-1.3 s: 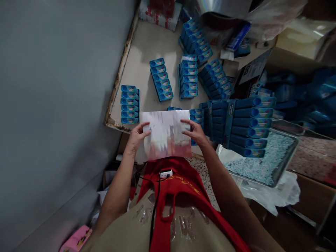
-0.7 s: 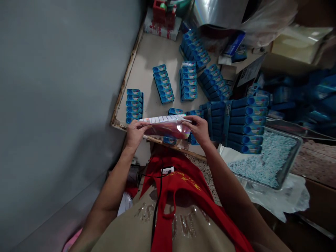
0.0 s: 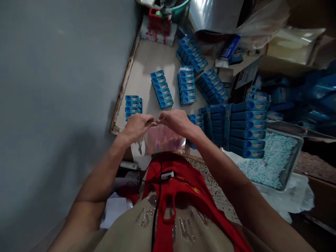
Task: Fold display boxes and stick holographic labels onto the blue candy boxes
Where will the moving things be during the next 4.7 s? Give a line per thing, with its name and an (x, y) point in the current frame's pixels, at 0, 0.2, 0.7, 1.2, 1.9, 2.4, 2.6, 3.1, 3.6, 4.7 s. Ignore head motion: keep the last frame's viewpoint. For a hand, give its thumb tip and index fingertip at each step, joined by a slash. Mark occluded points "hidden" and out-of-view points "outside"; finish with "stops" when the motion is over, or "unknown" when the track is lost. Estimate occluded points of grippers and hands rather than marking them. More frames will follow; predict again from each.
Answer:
holographic label sheet: (162, 138) (158, 135) (156, 130) (157, 128) (167, 125) (177, 125) stops
right hand: (161, 122)/(161, 122) (165, 121)/(168, 122) (170, 114)/(173, 114) (174, 111)/(176, 115) (182, 109)/(184, 113) (159, 117)/(157, 114) (156, 122)/(155, 118) (158, 126)/(157, 122) (159, 123)/(159, 124) unknown

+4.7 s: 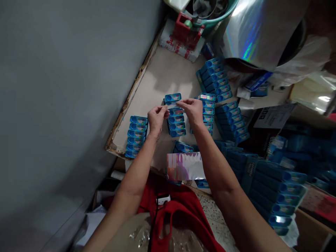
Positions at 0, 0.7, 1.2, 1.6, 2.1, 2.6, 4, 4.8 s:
holographic label sheet: (190, 167) (190, 167) (190, 167) (190, 167) (190, 167) (190, 167) (196, 171) (193, 174)
holographic label strip: (172, 105) (169, 98) (172, 97) stops
holographic label strip: hidden hidden hidden (174, 111) (170, 105) (171, 105) stops
left hand: (169, 103)/(167, 108) (165, 96)/(163, 101) (167, 97)/(168, 100) (173, 107)/(170, 109) (165, 104)/(163, 107) unknown

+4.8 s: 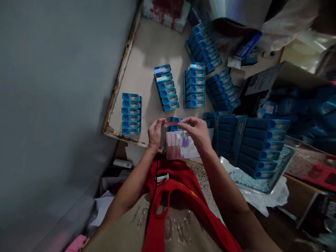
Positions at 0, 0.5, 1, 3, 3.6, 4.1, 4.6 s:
holographic label sheet: (188, 144) (188, 144) (188, 144) (188, 144) (188, 145) (192, 139) (188, 139)
holographic label strip: (172, 124) (166, 99) (161, 88) (164, 85) stops
holographic label strip: hidden (172, 107) (166, 95) stops
left hand: (162, 118)/(165, 120) (161, 98)/(161, 100) (156, 87)/(157, 89) (158, 99)/(156, 102) (178, 131)/(179, 132) (178, 125)/(176, 124) (178, 124)/(174, 117)
right hand: (177, 123)/(180, 125) (170, 95)/(171, 99) (165, 85)/(167, 87) (178, 92)/(180, 87) (182, 137)/(179, 130) (187, 141)/(187, 143) (175, 117)/(176, 121)

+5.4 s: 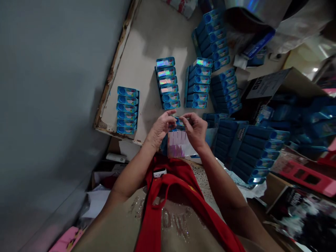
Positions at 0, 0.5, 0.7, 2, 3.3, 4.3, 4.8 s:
holographic label strip: (178, 118) (175, 117) (171, 109) (167, 98) stops
holographic label strip: hidden hidden (177, 122) (173, 106) (169, 105) stops
left hand: (176, 121)/(176, 112) (173, 113)/(169, 114) (168, 107)/(164, 110) unknown
right hand: (182, 116)/(182, 120) (179, 116)/(180, 121) (175, 106)/(177, 110) (172, 90)/(181, 94) (176, 100)/(181, 100) (191, 141)/(187, 137) (195, 133)/(194, 134)

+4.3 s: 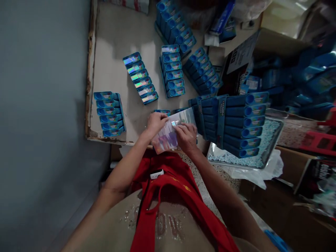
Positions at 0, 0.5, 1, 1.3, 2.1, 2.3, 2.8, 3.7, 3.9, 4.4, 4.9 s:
holographic label strip: hidden (158, 120) (128, 116) (96, 102) (101, 100) (101, 97) stops
holographic label strip: hidden (167, 132) (136, 127) (105, 113) (111, 110) (107, 111) (96, 113) (103, 105) stops
left hand: (168, 118)/(170, 119) (148, 106)/(158, 114) (123, 114)/(126, 116) (90, 99)/(92, 101) (98, 97)/(97, 100) (92, 103)/(89, 104) (92, 112)/(96, 118) unknown
right hand: (176, 130)/(173, 128) (165, 118)/(168, 120) (130, 112)/(136, 115) (100, 99)/(105, 102) (106, 100)/(114, 97) (100, 95)/(111, 96) (93, 110)/(108, 104) (111, 103)/(116, 101) (128, 122)/(130, 124) (181, 117)/(178, 111) (180, 135)/(179, 136)

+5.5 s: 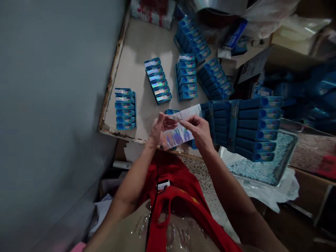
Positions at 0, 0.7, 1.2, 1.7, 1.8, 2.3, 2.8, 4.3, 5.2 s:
holographic label sheet: (181, 127) (181, 127) (181, 127) (181, 127) (181, 127) (175, 126) (174, 126) (166, 129) (161, 136)
holographic label strip: (173, 118) (116, 110) (119, 109) (119, 105) stops
left hand: (167, 110)/(174, 119) (113, 109)/(115, 109) (117, 106)/(116, 108) unknown
right hand: (179, 120)/(184, 124) (121, 108)/(125, 112) (123, 107)/(130, 106) (145, 120)/(142, 117) (171, 120)/(168, 118) (187, 114)/(184, 107) (191, 117)/(188, 110) (186, 112)/(186, 117) (180, 127)/(178, 117)

